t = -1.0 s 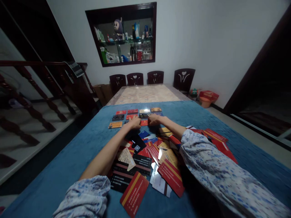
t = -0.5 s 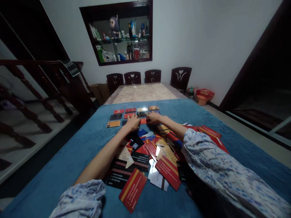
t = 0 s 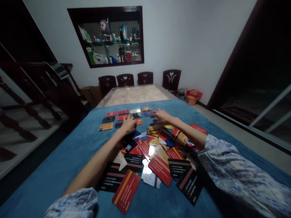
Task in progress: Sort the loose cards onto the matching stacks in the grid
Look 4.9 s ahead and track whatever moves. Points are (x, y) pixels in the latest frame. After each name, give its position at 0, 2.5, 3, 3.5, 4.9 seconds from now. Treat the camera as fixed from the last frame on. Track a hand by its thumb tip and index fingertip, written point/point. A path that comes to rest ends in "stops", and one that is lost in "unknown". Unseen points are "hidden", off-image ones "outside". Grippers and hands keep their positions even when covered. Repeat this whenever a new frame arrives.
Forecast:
left hand: (133, 127)/(136, 126) (178, 138)/(179, 139) (183, 141)/(179, 141) unknown
right hand: (154, 121)/(152, 119) (192, 135)/(188, 135) (191, 136)/(186, 135) (191, 131)/(187, 131) (187, 131)/(182, 123)

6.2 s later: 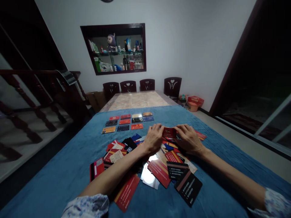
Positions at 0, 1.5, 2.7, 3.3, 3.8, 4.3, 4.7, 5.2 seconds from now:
red card with white lettering: (169, 133) (122, 123) (114, 118) (114, 119) stops
left hand: (162, 135)/(164, 128) (116, 129)/(121, 120) (110, 121)/(113, 119) (111, 122)/(113, 122) (112, 122)/(113, 122) unknown
right hand: (174, 136)/(172, 129) (129, 126)/(127, 121) (119, 120)/(120, 118) (119, 120)/(120, 120) (119, 120)/(120, 120) (120, 120)/(119, 118) (120, 121)/(119, 121) (119, 132)/(119, 133)

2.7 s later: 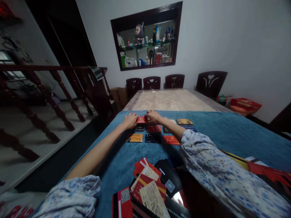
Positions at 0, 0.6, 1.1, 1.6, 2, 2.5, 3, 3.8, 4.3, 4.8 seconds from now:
red card with black stripe and QR code: (123, 204) (123, 204) (123, 204) (123, 204) (123, 204) (123, 204) (123, 204) (127, 206) (127, 188) (130, 170)
right hand: (146, 123)/(146, 120) (145, 123)/(145, 122) (144, 123)/(145, 122) (146, 122)/(145, 120) (148, 125)/(146, 124) (150, 144)/(149, 145) (136, 196)/(127, 195) (131, 189)/(125, 184) (137, 177)/(134, 174) (137, 166)/(135, 161)

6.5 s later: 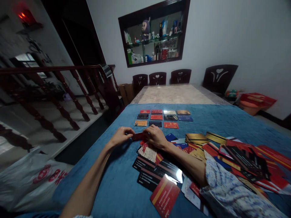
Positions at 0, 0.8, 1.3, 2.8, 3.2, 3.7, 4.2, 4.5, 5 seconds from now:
red card with black stripe and QR code: (139, 136) (141, 135) (138, 130) (142, 132) (142, 132) (142, 129) (146, 127) (156, 126) (169, 123)
left hand: (132, 136)/(135, 137) (135, 137)/(139, 137) (138, 135)/(139, 130) (136, 135)/(141, 130) (137, 136)/(141, 128) (138, 135)/(140, 124) (141, 133)/(145, 122) (150, 131)/(153, 122) (162, 128)/(164, 122)
right hand: (145, 134)/(143, 134) (147, 135)/(142, 132) (146, 135)/(143, 131) (150, 132)/(146, 128) (149, 135)/(145, 127) (148, 134)/(146, 124) (154, 130)/(151, 122) (163, 130)/(160, 123) (175, 128)/(173, 124)

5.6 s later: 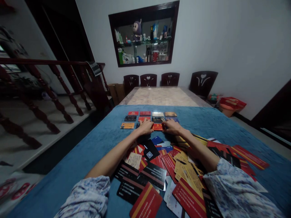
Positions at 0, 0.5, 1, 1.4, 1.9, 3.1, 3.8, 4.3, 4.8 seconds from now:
black card with white text: (127, 173) (127, 173) (127, 173) (127, 173) (127, 173) (133, 157) (134, 151) (133, 149) (134, 139)
left hand: (153, 131)/(153, 128) (152, 131)/(151, 130) (152, 131)/(152, 129) (146, 133)/(149, 129) (135, 154)/(138, 138) (134, 151)/(136, 141) (130, 155)/(135, 148) (130, 145)/(133, 145) (128, 141)/(131, 140)
right hand: (163, 131)/(164, 129) (163, 131)/(164, 129) (163, 130)/(164, 129) (162, 131)/(164, 127) (155, 131)/(153, 129) (140, 158)/(137, 150) (142, 154)/(139, 147) (138, 147)/(139, 148) (142, 142)/(143, 144)

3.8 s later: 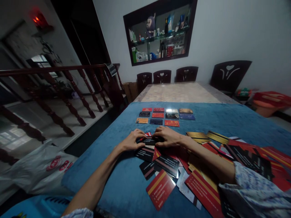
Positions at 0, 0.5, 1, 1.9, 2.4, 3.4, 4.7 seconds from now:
black card with white text: (148, 142) (148, 140) (149, 131) (148, 130) (149, 133) (149, 132) (145, 116)
left hand: (145, 145)/(149, 140) (144, 137)/(148, 137) (143, 133)/(146, 132) (145, 134)/(146, 131) (142, 134)/(145, 130) (142, 135)/(145, 128) (139, 122)/(143, 117)
right hand: (156, 145)/(152, 139) (152, 139)/(153, 139) (156, 135)/(156, 137) (155, 131)/(152, 131) (156, 131)/(153, 131) (158, 136)/(152, 126) (150, 122)/(150, 116)

